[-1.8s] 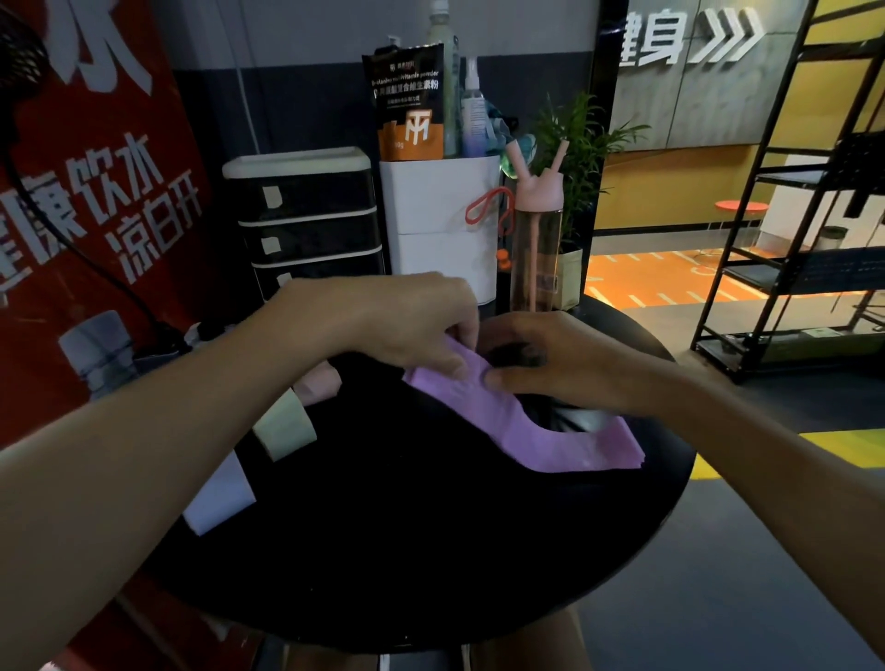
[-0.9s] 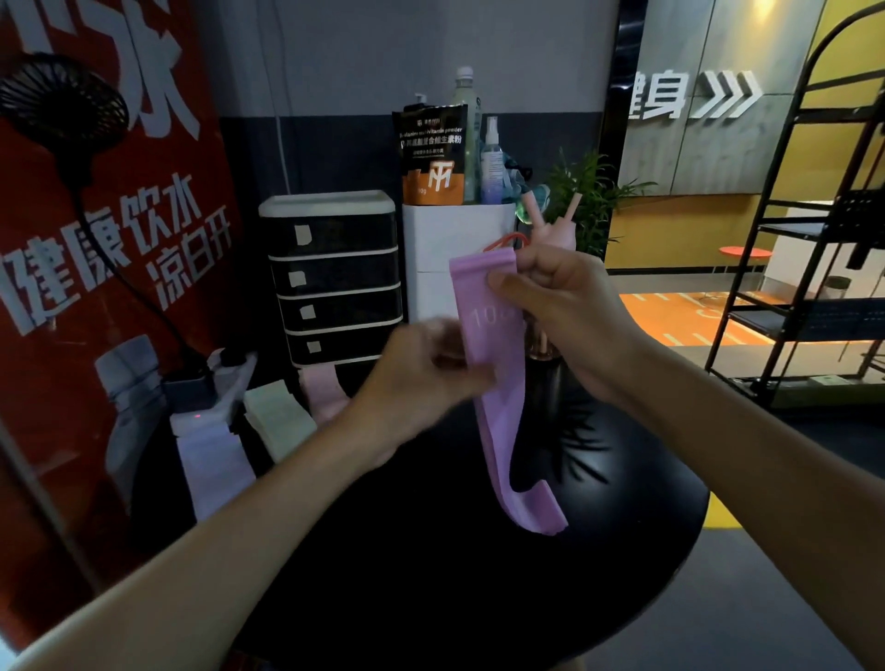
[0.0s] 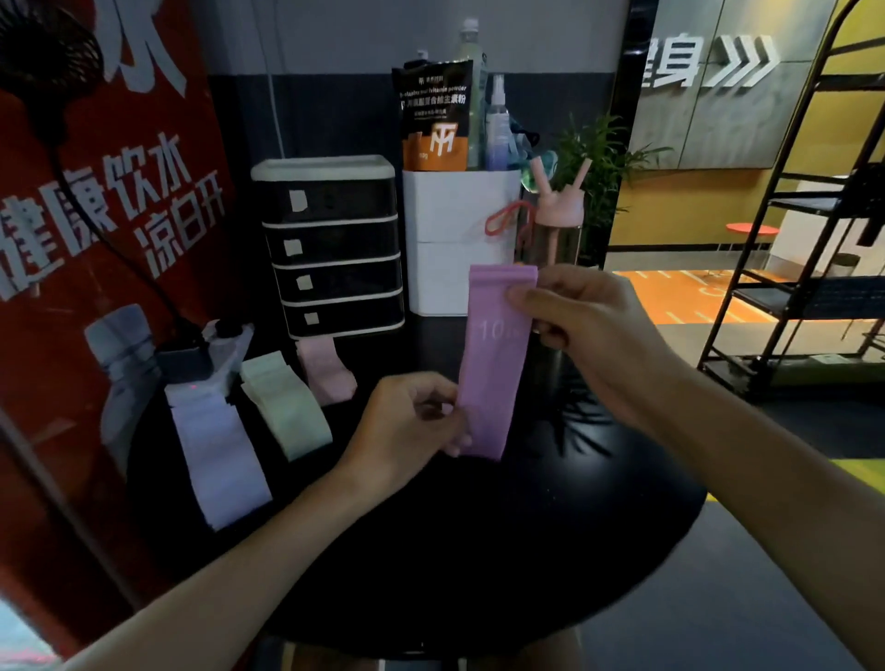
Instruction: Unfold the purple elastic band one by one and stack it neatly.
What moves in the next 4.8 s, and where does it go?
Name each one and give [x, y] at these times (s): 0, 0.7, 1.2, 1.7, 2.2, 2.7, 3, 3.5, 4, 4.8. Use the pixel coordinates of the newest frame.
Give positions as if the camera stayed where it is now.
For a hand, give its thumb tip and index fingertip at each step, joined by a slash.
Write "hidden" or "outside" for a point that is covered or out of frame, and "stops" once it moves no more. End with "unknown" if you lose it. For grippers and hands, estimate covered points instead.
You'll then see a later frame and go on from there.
stack of purple elastic bands: [492, 362] [482, 470] [481, 480] [482, 484] [484, 458] [505, 462] [506, 465] [489, 461] [453, 428] [406, 357]
left hand: [464, 413]/[465, 413] [456, 453]/[451, 423] [469, 456]/[445, 417] [467, 456]/[440, 410] [483, 455]/[467, 442] [490, 488]/[503, 430] [490, 481]/[509, 428] [472, 471]/[473, 460] [458, 397]/[450, 358] [384, 293]/[385, 290]
right hand: [511, 294]/[503, 300] [488, 407]/[480, 411] [474, 423]/[474, 423] [472, 448]/[481, 443] [488, 419]/[482, 401] [510, 495]/[510, 427] [510, 490]/[509, 414] [524, 469]/[522, 438] [456, 390]/[451, 364] [410, 378]/[426, 362]

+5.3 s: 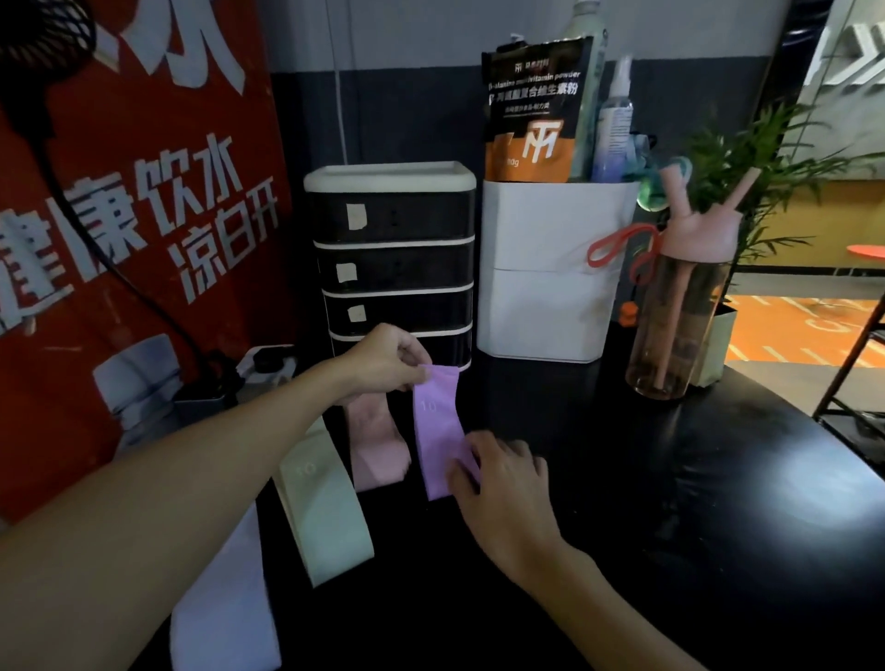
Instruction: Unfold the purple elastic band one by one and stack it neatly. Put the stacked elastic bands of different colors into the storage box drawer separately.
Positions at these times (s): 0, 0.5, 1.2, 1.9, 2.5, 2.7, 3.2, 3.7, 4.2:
black and white four-drawer storage box: [394, 270] [394, 270] [394, 270] [395, 274] [399, 211] [473, 243] [626, 355] [638, 353] [628, 353]
translucent dark drawer labelled 10: [393, 216] [393, 216] [393, 216] [391, 216] [392, 118] [476, 128] [659, 257] [670, 263] [655, 266]
left hand: [426, 377]/[426, 372] [434, 401]/[436, 386] [431, 405]/[432, 404] [364, 266]/[324, 230] [351, 214]/[289, 123] [402, 248]/[347, 135] [566, 358]/[510, 240] [588, 371]/[532, 247] [531, 370]/[513, 279]
right hand: [455, 459]/[462, 454] [442, 473]/[445, 457] [445, 453]/[446, 429] [419, 268]/[459, 219] [461, 214]/[513, 119] [554, 264]/[617, 139] [720, 382]/[789, 256] [717, 373]/[784, 264] [698, 407]/[767, 305]

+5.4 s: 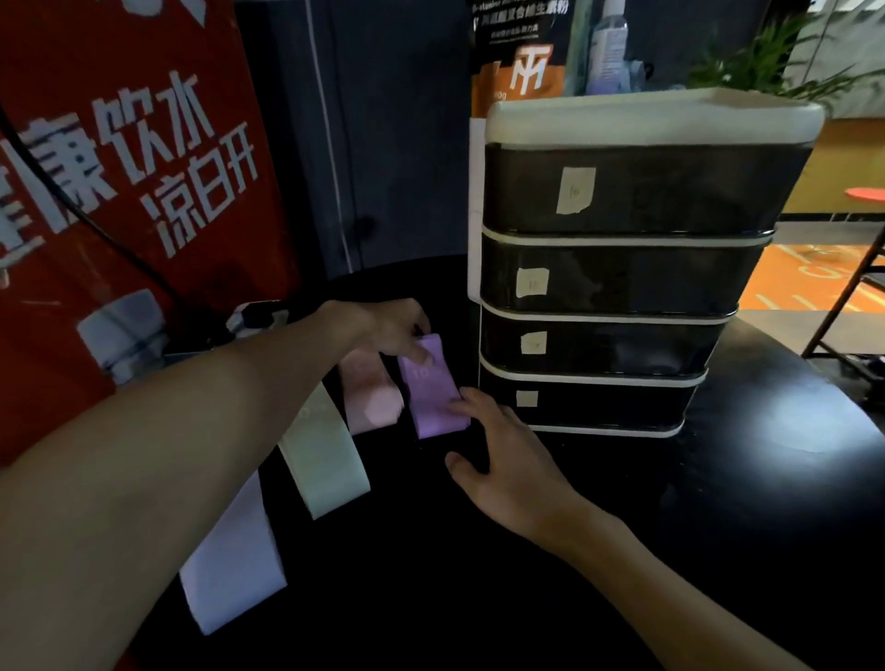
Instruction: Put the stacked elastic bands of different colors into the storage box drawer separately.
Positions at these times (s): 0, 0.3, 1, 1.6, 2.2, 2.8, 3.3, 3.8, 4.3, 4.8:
stack of purple elastic bands: [433, 387] [433, 386] [489, 385] [593, 500] [596, 507] [598, 517] [607, 522] [608, 543] [621, 556] [617, 550]
left hand: [429, 362]/[420, 347] [428, 362]/[422, 346] [480, 356]/[500, 307] [543, 504]/[554, 447] [545, 515]/[550, 476] [528, 512]/[540, 490] [530, 501]/[522, 443] [530, 522]/[558, 524] [549, 503]/[555, 504] [567, 231]/[527, 205]
right hand: [447, 451]/[447, 386] [449, 454]/[450, 385] [500, 479]/[514, 414] [660, 557]/[638, 477] [662, 537]/[645, 502] [687, 528]/[682, 492] [695, 513]/[694, 490] [673, 528]/[662, 509] [679, 512]/[681, 505] [724, 229]/[737, 198]

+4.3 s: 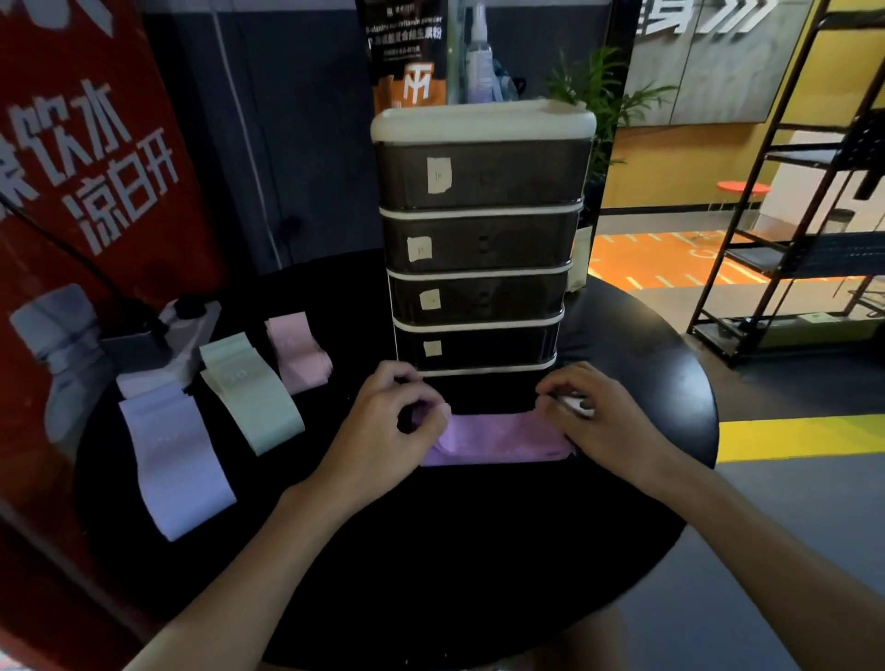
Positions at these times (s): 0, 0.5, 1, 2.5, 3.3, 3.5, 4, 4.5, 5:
stack of purple elastic bands: [495, 439] [491, 434] [491, 434] [492, 436] [491, 435] [491, 436] [493, 432] [542, 72] [510, 128]
translucent dark drawer labelled 10: [483, 173] [483, 174] [492, 180] [506, 207] stops
left hand: [445, 412]/[449, 412] [436, 204]/[412, 189] [423, 219]/[387, 182] [439, 432]/[448, 399] [439, 442]/[455, 400] [440, 440]/[453, 417] [439, 440]/[442, 405] [445, 150]/[440, 84] [451, 180]/[441, 149]
right hand: [538, 407]/[534, 398] [547, 200]/[558, 179] [561, 223]/[584, 176] [540, 433]/[534, 411] [545, 436]/[530, 395] [544, 435]/[531, 408] [547, 427]/[538, 396] [607, 135]/[612, 80] [558, 174]/[559, 145]

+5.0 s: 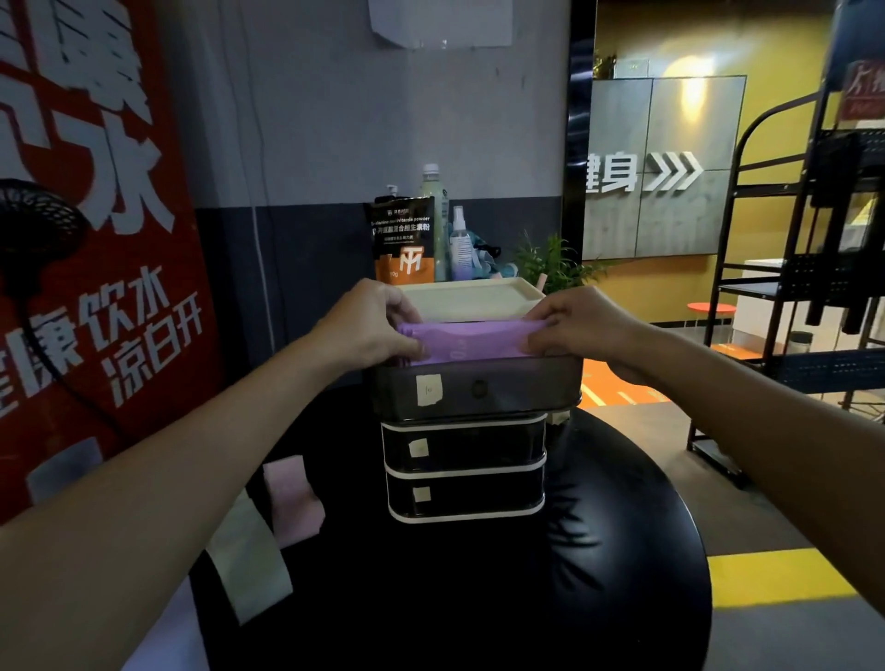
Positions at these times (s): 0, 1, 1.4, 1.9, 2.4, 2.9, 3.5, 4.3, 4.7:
translucent dark drawer labelled 10: [478, 386] [478, 386] [474, 383] [466, 368] [462, 349] stops
left hand: [434, 357]/[426, 332] [424, 354]/[425, 320] [421, 383]/[403, 303] [415, 359]/[399, 301] [412, 348]/[395, 304] [410, 342]/[387, 299] [320, 423]/[327, 406] [288, 476]/[293, 448] [294, 482]/[290, 445]
right hand: [521, 350]/[519, 329] [513, 348]/[507, 324] [522, 378]/[506, 301] [514, 374]/[516, 299] [501, 348]/[527, 296] [499, 343]/[528, 292] [458, 407]/[479, 351] [316, 547]/[299, 483] [306, 549]/[306, 489]

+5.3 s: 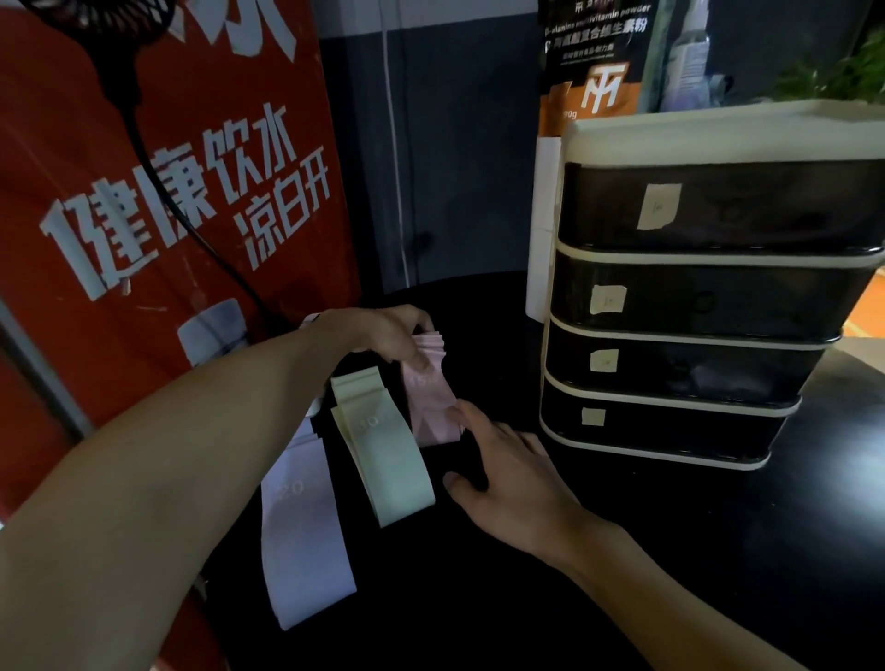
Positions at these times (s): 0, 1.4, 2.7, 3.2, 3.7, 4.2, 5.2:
stack of pink elastic bands: [431, 392] [700, 558] [698, 559] [707, 567] [701, 571] [709, 586] [717, 608]
left hand: [428, 367]/[431, 331] [626, 544]/[635, 479] [631, 562]/[650, 516] [637, 569]/[687, 501] [630, 569]/[681, 513] [625, 548]/[636, 471] [650, 512]/[640, 475]
right hand: [444, 468]/[445, 402] [757, 595]/[762, 508] [767, 577]/[750, 503] [784, 591]/[741, 502] [783, 593]/[746, 502] [783, 568]/[772, 529] [781, 522]/[775, 494]

